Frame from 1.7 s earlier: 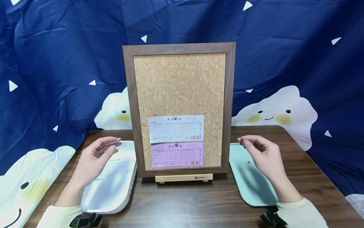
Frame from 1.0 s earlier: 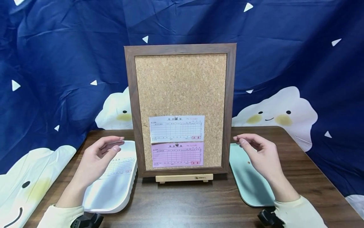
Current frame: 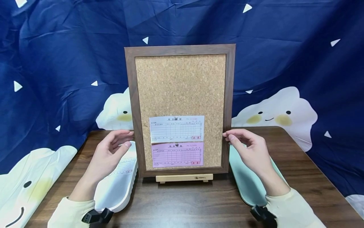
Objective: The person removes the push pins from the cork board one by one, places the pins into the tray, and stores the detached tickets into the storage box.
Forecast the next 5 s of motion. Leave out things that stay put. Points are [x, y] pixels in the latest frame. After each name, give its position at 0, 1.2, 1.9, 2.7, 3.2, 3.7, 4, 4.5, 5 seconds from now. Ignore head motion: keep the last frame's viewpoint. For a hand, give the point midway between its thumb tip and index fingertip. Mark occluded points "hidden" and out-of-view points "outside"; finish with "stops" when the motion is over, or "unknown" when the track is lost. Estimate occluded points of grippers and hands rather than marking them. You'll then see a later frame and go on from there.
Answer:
left hand: [135, 138] [139, 131] [147, 128] [154, 126] [157, 128] [159, 130] stops
right hand: [232, 134] [221, 130] [215, 129] [210, 125] [208, 124] [203, 123] [200, 123] [193, 123] [185, 121]

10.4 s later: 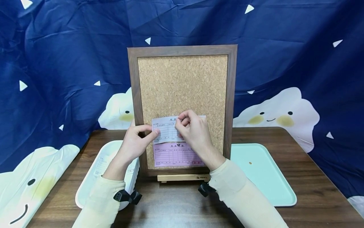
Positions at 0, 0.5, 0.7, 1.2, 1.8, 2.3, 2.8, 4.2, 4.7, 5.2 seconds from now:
white paper ticket: [176, 130] [177, 130] [177, 130] [176, 130] [177, 130] [177, 129] [176, 129] [171, 128] [169, 128] [168, 127]
small metal push pin: [177, 118] [178, 118] [178, 119] [179, 119] [179, 120] [180, 120] [181, 122] [184, 124] [187, 125] [188, 125]
left hand: [163, 133] [163, 133] [163, 133] [163, 133] [162, 133] [161, 133] [160, 133] [154, 132] [152, 132] [150, 131]
right hand: [183, 120] [183, 121] [183, 122] [183, 122] [184, 123] [185, 123] [185, 123] [190, 125] [192, 125] [194, 126]

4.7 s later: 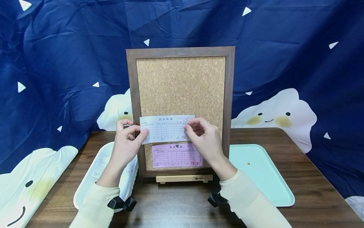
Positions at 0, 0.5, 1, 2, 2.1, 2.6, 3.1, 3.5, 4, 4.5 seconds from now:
white paper ticket: [168, 129] [166, 128] [162, 127] [158, 127] [158, 127] [156, 128] [155, 128] [152, 127] [151, 128] [147, 128]
small metal push pin: [185, 126] [187, 126] [187, 127] [195, 126] [195, 126] [197, 127] [199, 128] [200, 128] [204, 130] [206, 131]
left hand: [151, 132] [149, 132] [146, 132] [141, 132] [141, 132] [140, 132] [139, 131] [137, 132] [133, 133] [131, 133]
right hand: [191, 126] [192, 126] [193, 126] [202, 126] [202, 126] [204, 127] [205, 128] [207, 129] [210, 130] [212, 131]

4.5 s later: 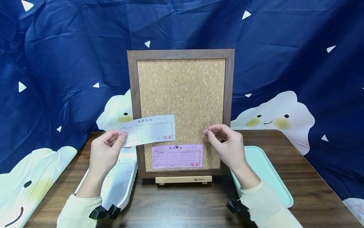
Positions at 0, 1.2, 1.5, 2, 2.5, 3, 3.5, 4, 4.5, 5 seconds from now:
white paper ticket: [147, 129] [143, 131] [142, 131] [139, 132] [137, 133] [136, 134] [135, 135] [130, 139] [126, 141] [123, 145]
small metal push pin: [205, 132] [211, 133] [213, 133] [218, 135] [221, 134] [223, 135] [225, 137] [229, 140] [231, 142] [234, 145]
left hand: [131, 133] [127, 136] [125, 135] [123, 136] [121, 137] [120, 138] [118, 139] [113, 143] [109, 146] [106, 150]
right hand: [212, 132] [218, 133] [219, 133] [223, 135] [227, 135] [229, 136] [232, 138] [236, 140] [238, 142] [240, 145]

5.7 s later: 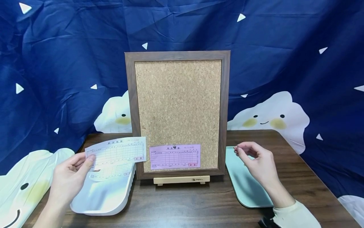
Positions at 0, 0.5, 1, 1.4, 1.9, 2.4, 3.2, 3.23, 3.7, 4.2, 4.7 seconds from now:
white paper ticket: [117, 151] [112, 153] [110, 157] [109, 159] [106, 162] [105, 165] [100, 170] [100, 170] [101, 173] [104, 176] [104, 178]
small metal push pin: [235, 148] [239, 151] [240, 153] [241, 154] [243, 156] [245, 159] [245, 165] [245, 165] [245, 167] [245, 169] [246, 170]
left hand: [99, 155] [94, 156] [91, 158] [90, 161] [90, 163] [87, 165] [82, 168] [82, 168] [85, 170] [89, 170] [90, 171]
right hand: [242, 148] [245, 151] [247, 154] [247, 155] [248, 156] [250, 160] [251, 166] [251, 166] [250, 167] [250, 170] [250, 171]

